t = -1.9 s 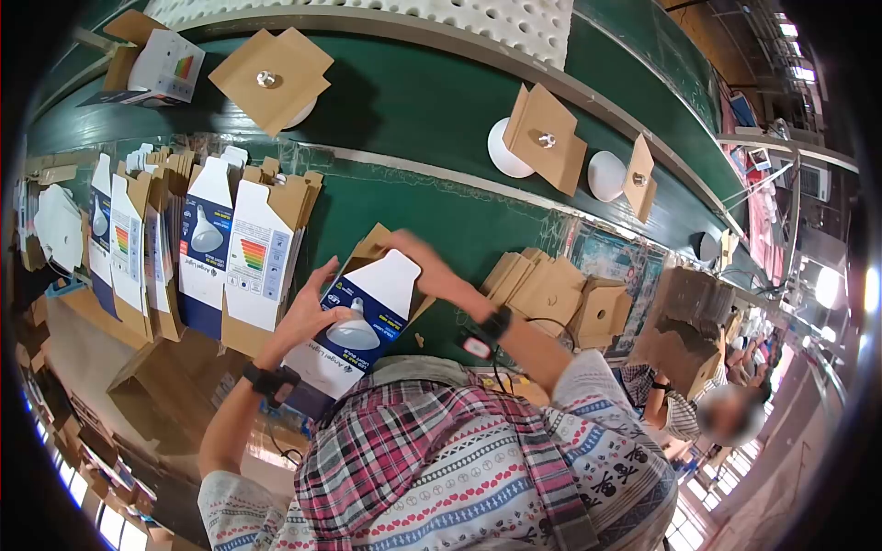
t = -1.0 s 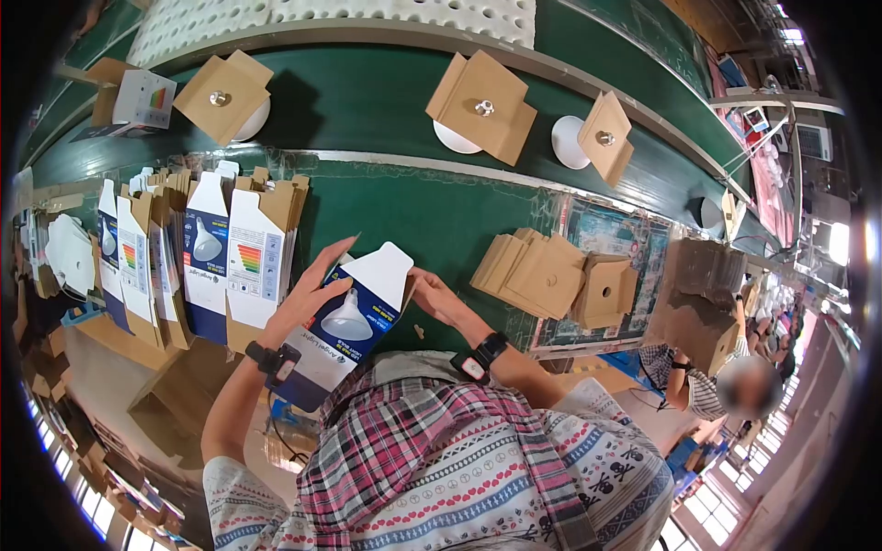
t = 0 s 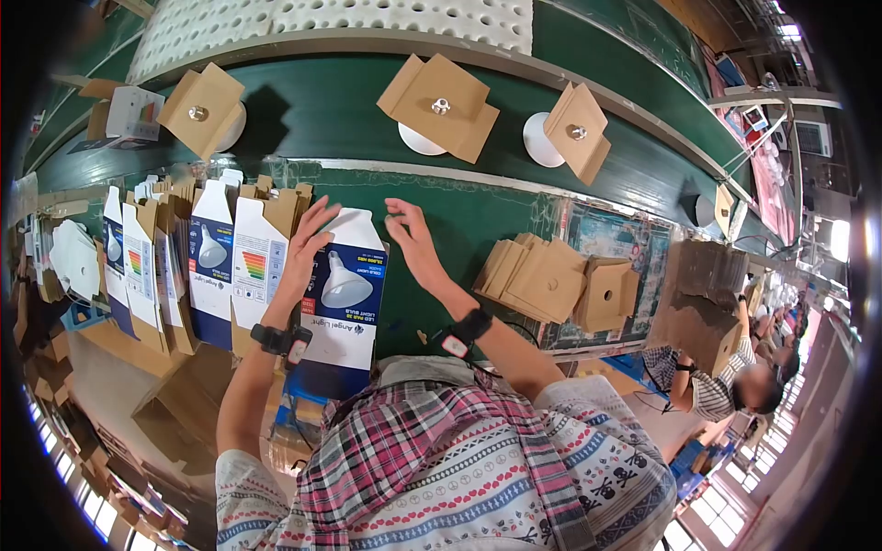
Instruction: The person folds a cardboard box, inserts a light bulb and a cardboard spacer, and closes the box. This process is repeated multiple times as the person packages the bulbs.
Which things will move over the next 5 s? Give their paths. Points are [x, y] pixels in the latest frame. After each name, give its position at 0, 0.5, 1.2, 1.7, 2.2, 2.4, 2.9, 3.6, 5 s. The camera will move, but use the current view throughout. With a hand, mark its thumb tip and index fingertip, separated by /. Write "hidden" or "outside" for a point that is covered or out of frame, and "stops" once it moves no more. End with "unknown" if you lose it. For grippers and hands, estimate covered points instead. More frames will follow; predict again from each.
blue and white bulb box: [340, 306] [342, 313] [349, 292] [335, 279] [371, 269] [371, 269] [122, 85] [98, 126] [98, 126]
light bulb with cardboard spacer: [204, 114] [204, 114] [204, 114] [204, 114] [204, 114] [204, 114] [154, 123] [76, 235] [92, 268]
light bulb with cardboard spacer: [437, 107] [437, 107] [437, 107] [437, 107] [437, 107] [437, 107] [437, 107] [234, 105] [458, 242]
white light bulb: hidden hidden hidden [339, 274] [372, 259] [372, 259] [123, 53] [92, 118] [92, 118]
left hand: [327, 231]/[336, 213] [332, 237]/[334, 252] [319, 285]/[311, 267] [274, 220]/[299, 249] [252, 221]/[275, 230] [188, 197]/[203, 199] [143, 134]/[138, 120] [68, 246]/[64, 237] [257, 294]/[238, 272]
right hand: [387, 224]/[390, 204] [359, 273]/[366, 256] [378, 259]/[381, 248] [392, 215]/[396, 232] [415, 329]/[388, 303] [408, 321]/[382, 289] [124, 115]/[121, 89] [228, 80]/[215, 68] [248, 226]/[241, 211]

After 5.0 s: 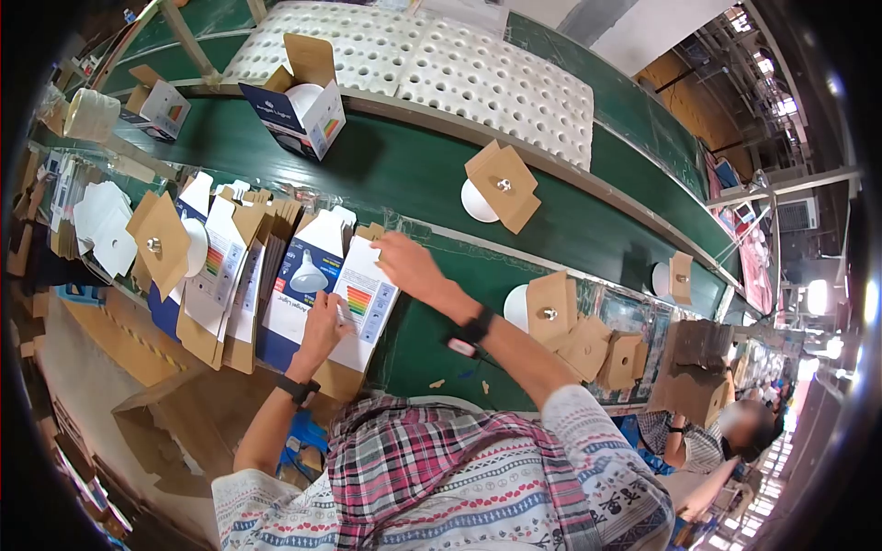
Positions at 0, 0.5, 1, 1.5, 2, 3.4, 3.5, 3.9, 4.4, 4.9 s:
blue and white bulb box: [331, 296] [331, 296] [340, 310] [319, 312] [327, 314] [315, 316] [314, 316] [316, 322] stops
light bulb with cardboard spacer: [499, 187] [499, 187] [499, 187] [499, 187] [438, 157] [333, 216] [328, 215] hidden hidden hidden
left hand: [350, 327]/[340, 303] [351, 334]/[341, 305] [311, 291]/[292, 244] [328, 324]/[313, 270] [321, 300]/[299, 261] [298, 297]/[296, 273] [300, 295]/[297, 272] [298, 300]/[298, 274] [296, 289]/[293, 270] [289, 303]/[287, 283]
right hand: [381, 264]/[378, 248] [361, 263]/[363, 245] [426, 282]/[416, 276] [386, 284]/[370, 277] [439, 165]/[437, 154] [347, 229]/[344, 231] [346, 228]/[344, 230] [341, 248]/[339, 253] [365, 216]/[366, 216] [375, 242]/[369, 253]

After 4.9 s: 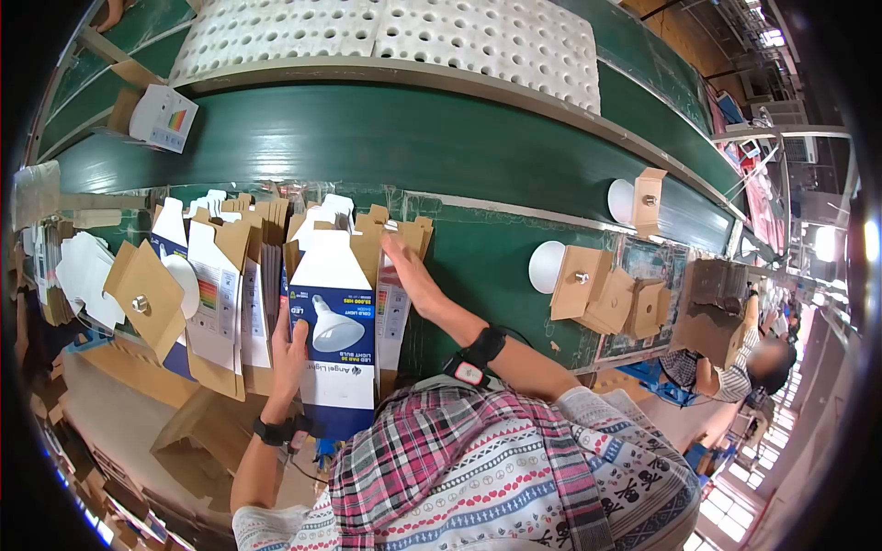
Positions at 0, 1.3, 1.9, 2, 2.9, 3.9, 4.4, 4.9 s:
blue and white bulb box: [338, 337] [336, 333] [335, 331] [334, 329] [335, 335] [308, 312] [329, 303] [338, 312]
left hand: [301, 323]/[293, 298] [309, 260]/[321, 252] [323, 282]/[321, 285] [323, 283]/[317, 289] [314, 365]/[299, 334] [213, 306]/[240, 300] [266, 341]/[246, 295] [278, 343]/[247, 301]
right hand: [384, 236]/[378, 245] [358, 260]/[355, 233] [344, 310]/[348, 281] [343, 307]/[350, 287] [346, 298]/[353, 286] [348, 356]/[314, 335] [419, 240]/[388, 241] [425, 254]/[400, 240]

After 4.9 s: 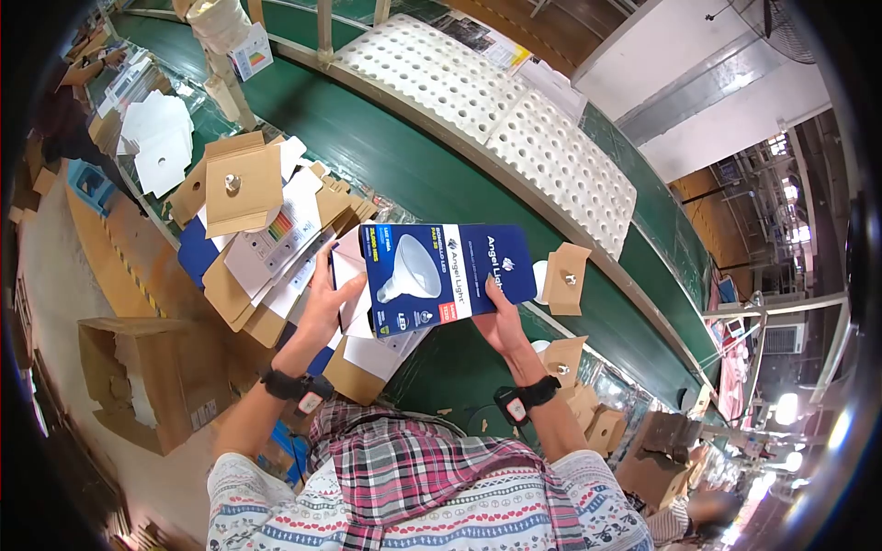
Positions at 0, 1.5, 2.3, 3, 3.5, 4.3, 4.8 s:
blue and white bulb box: [425, 278] [462, 161] [437, 106] stops
blue and white bulb box: [365, 347] [365, 347] [365, 347] [386, 322] [377, 351] [372, 346] [374, 341]
light bulb with cardboard spacer: [564, 280] [564, 280] [564, 280] [564, 280] [564, 280] [458, 257] [437, 276]
left hand: [363, 277]/[342, 241] [372, 310]/[371, 291] [372, 338]/[371, 305] [393, 324]/[391, 286] [391, 344]/[374, 290] [383, 327]/[369, 283] [381, 321]/[369, 281]
right hand: [488, 278]/[472, 265] [464, 188]/[474, 155] [406, 283]/[411, 266] [453, 318]/[442, 311] [476, 308]/[463, 300] [471, 247]/[468, 247] [445, 260]/[442, 265]

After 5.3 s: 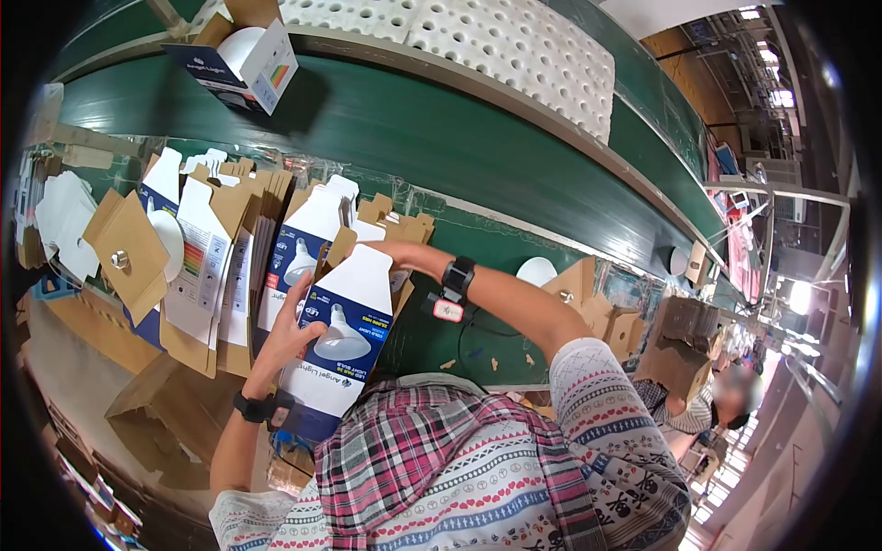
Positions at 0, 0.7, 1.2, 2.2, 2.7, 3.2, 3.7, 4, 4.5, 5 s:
blue and white bulb box: [338, 347] [324, 344] [331, 343] [326, 328] [331, 325] [335, 336] [336, 338] [336, 342] [342, 335] [343, 334]
left hand: [328, 330]/[307, 275] [306, 310]/[298, 274] [316, 324]/[302, 290] [314, 262]/[311, 242] [309, 253]/[317, 266] [323, 263]/[336, 251] [335, 289]/[328, 291] [341, 300]/[334, 292] [340, 309]/[330, 304] [345, 309]/[335, 297]
right hand: [349, 266]/[344, 274] [418, 263]/[411, 268] [407, 280]/[389, 282] [370, 254]/[359, 261] [366, 260]/[355, 256] [358, 295]/[361, 256] [359, 316]/[355, 294] [354, 326]/[359, 299] [359, 336]/[356, 315] [351, 339]/[355, 326]

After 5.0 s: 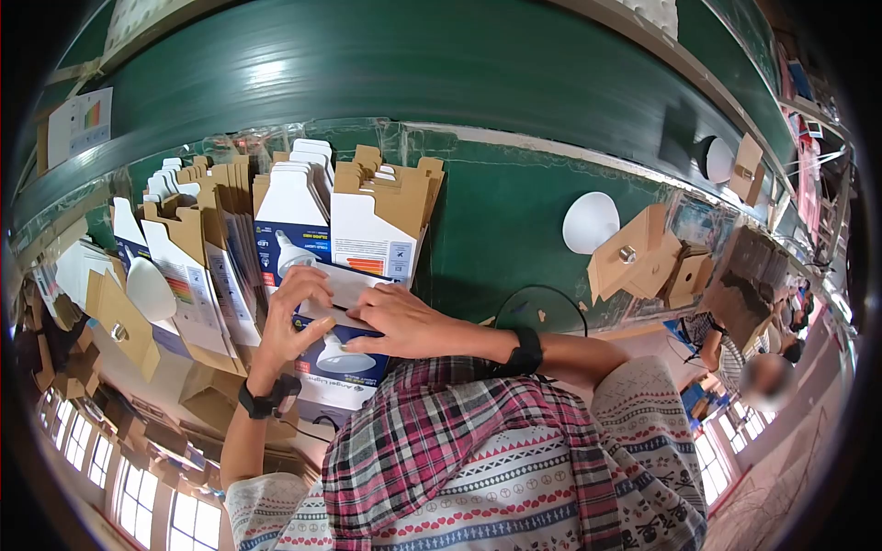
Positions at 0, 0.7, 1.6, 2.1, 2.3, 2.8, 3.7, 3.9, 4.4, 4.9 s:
blue and white bulb box: [342, 344] [343, 373] [315, 453] [302, 514] [307, 520] [531, 127] outside stops
blue and white bulb box: [335, 241] [335, 241] [335, 241] [335, 241] [335, 241] [335, 241] [335, 241] [335, 241] [340, 368] [316, 308]
light bulb with cardboard spacer: hidden hidden [324, 473] [378, 377] [411, 320] [536, 94] outside stops
left hand: [334, 325]/[323, 307] [307, 386]/[293, 378] [159, 292]/[182, 271] [239, 419]/[217, 344] [258, 423]/[228, 351] [336, 336]/[331, 309] [345, 313]/[321, 295] [348, 316]/[327, 298] [311, 381]/[257, 336] [308, 317]/[254, 261]
right hand: [350, 352]/[360, 321] [354, 331]/[371, 302] [352, 383]/[314, 362] [475, 260]/[422, 245] [500, 267]/[443, 249] [543, 113]/[559, 28] [340, 203]/[332, 189] [353, 219]/[349, 196] [436, 328]/[424, 316] [403, 232]/[384, 230]

